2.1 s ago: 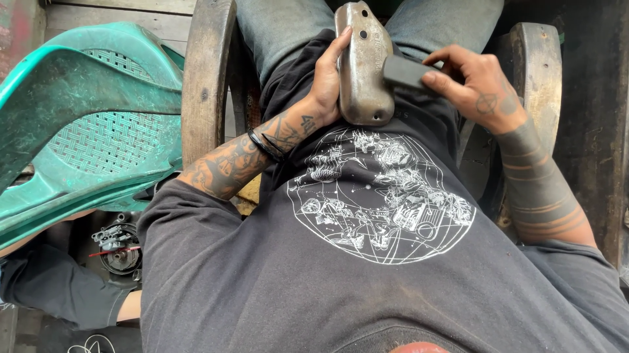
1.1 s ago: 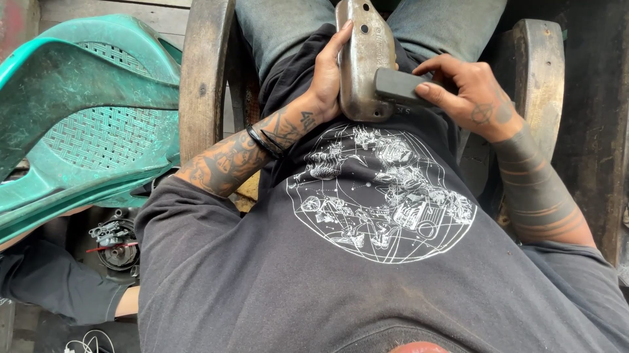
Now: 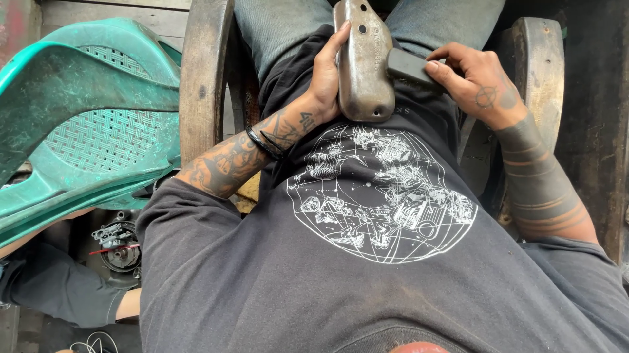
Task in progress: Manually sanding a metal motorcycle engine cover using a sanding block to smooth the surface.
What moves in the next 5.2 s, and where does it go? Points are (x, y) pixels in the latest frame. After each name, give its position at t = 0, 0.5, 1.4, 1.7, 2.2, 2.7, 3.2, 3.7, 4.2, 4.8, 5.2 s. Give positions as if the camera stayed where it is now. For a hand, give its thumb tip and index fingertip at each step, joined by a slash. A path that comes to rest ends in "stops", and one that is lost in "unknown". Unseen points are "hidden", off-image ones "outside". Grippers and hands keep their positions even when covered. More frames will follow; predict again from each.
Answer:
dark grey sanding block: (423, 71) (423, 69) (424, 61) (411, 87) (412, 84) (411, 88) (409, 86) (410, 83) (413, 80) (421, 66) (411, 83)
left hand: (347, 24)/(380, 32) (349, 24)/(382, 33) (348, 24)/(379, 33) (346, 21)/(387, 45) (348, 22)/(382, 38) (347, 21)/(388, 42) (348, 23)/(385, 41) (346, 23)/(380, 33) stops
right hand: (430, 65)/(427, 68) (430, 65)/(427, 66) (432, 59)/(429, 56) (416, 82)/(410, 79) (418, 82)/(412, 78) (417, 82)/(412, 73) (417, 81)/(413, 62) (418, 80)/(417, 58) (421, 77)/(418, 62) (429, 64)/(426, 58) (419, 81)/(415, 70)

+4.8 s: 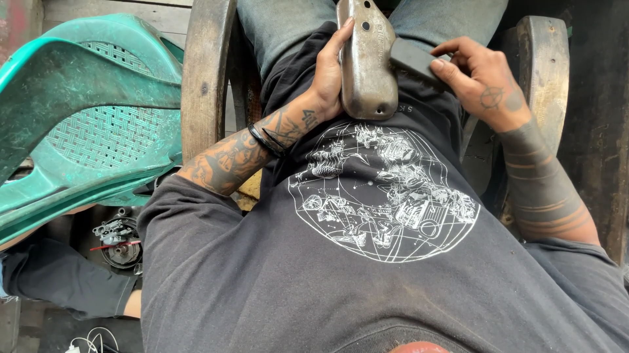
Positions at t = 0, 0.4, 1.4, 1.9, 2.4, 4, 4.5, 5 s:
metal engine cover: (368, 59) (369, 57) (368, 61) (367, 61) (367, 61) (370, 58) (318, 40) (369, 70)
dark grey sanding block: (427, 64) (416, 81) (414, 84) (411, 87) (411, 87) (435, 51) (216, 113) (199, 137)
green plastic chair: (88, 126) (88, 126) (88, 126) (88, 126) (88, 126) (88, 126) (147, 202) (111, 175)
left hand: (351, 20)/(382, 29) (352, 19)/(385, 28) (351, 20)/(384, 31) (351, 19)/(388, 41) (350, 19)/(391, 45) (350, 21)/(390, 33) (337, 35)/(382, 37) (341, 43)/(389, 48)
right hand: (435, 62)/(432, 56) (424, 79)/(419, 68) (422, 83)/(418, 68) (420, 87)/(417, 70) (418, 87)/(416, 73) (439, 54)/(440, 38) (292, 63)/(288, 52) (156, 172)/(167, 182)

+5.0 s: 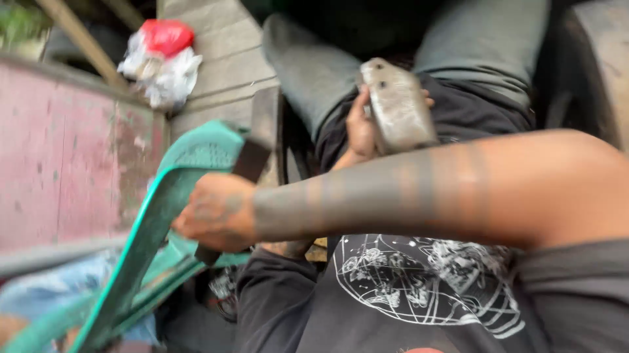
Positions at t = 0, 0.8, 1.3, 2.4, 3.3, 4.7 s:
metal engine cover: (398, 106) (391, 91) (396, 97) stops
dark grey sanding block: (239, 186) (431, 72) (458, 75) (434, 110) (433, 109) (441, 96)
green plastic chair: (167, 230) (155, 176) stops
left hand: (367, 83)/(417, 83) (369, 60)/(407, 64) (376, 64)/(416, 70) (377, 62)/(408, 65) (378, 64)/(407, 73) (378, 65)/(414, 71)
right hand: (204, 223)/(213, 230) (434, 74)/(443, 68) (453, 74)/(462, 74) (432, 103)/(439, 99) (432, 101)/(438, 99) (439, 90)/(451, 95)

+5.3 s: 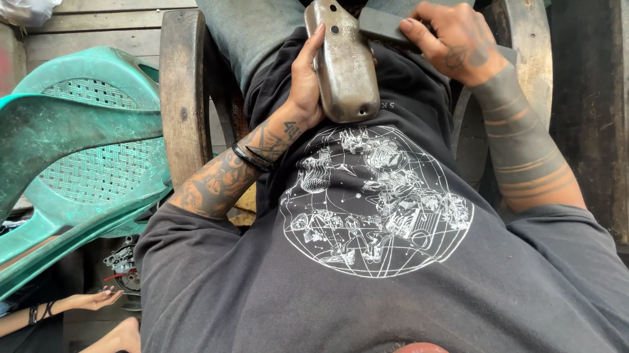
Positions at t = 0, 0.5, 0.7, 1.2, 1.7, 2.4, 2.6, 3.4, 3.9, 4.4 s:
dark grey sanding block: (407, 31) (404, 34) (381, 71) (386, 61) (393, 47) (392, 51) (393, 49) (389, 61) stops
right hand: (400, 28)/(411, 34) (399, 30)/(407, 28) (378, 62)/(379, 49) (384, 51)/(387, 46) (392, 40)/(395, 39) (391, 43)/(397, 44) (390, 41)/(397, 46) (388, 51)/(393, 48) (387, 53)/(390, 51) (385, 53)/(388, 53)

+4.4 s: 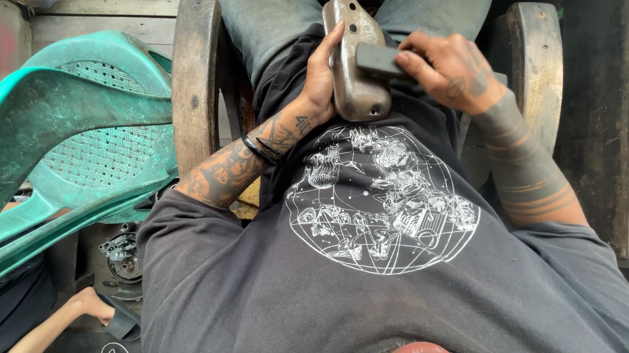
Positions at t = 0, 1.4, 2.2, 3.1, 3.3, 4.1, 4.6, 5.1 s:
dark grey sanding block: (403, 65) (412, 49) (409, 51) (401, 63) (412, 50) (403, 61) (407, 55) (402, 62)
right hand: (401, 53)/(403, 54) (410, 41)/(415, 45) (405, 44)/(410, 51) (400, 56)/(402, 59) (408, 41)/(415, 52) (401, 52)/(405, 60) (404, 46)/(408, 58) (400, 53)/(403, 62)

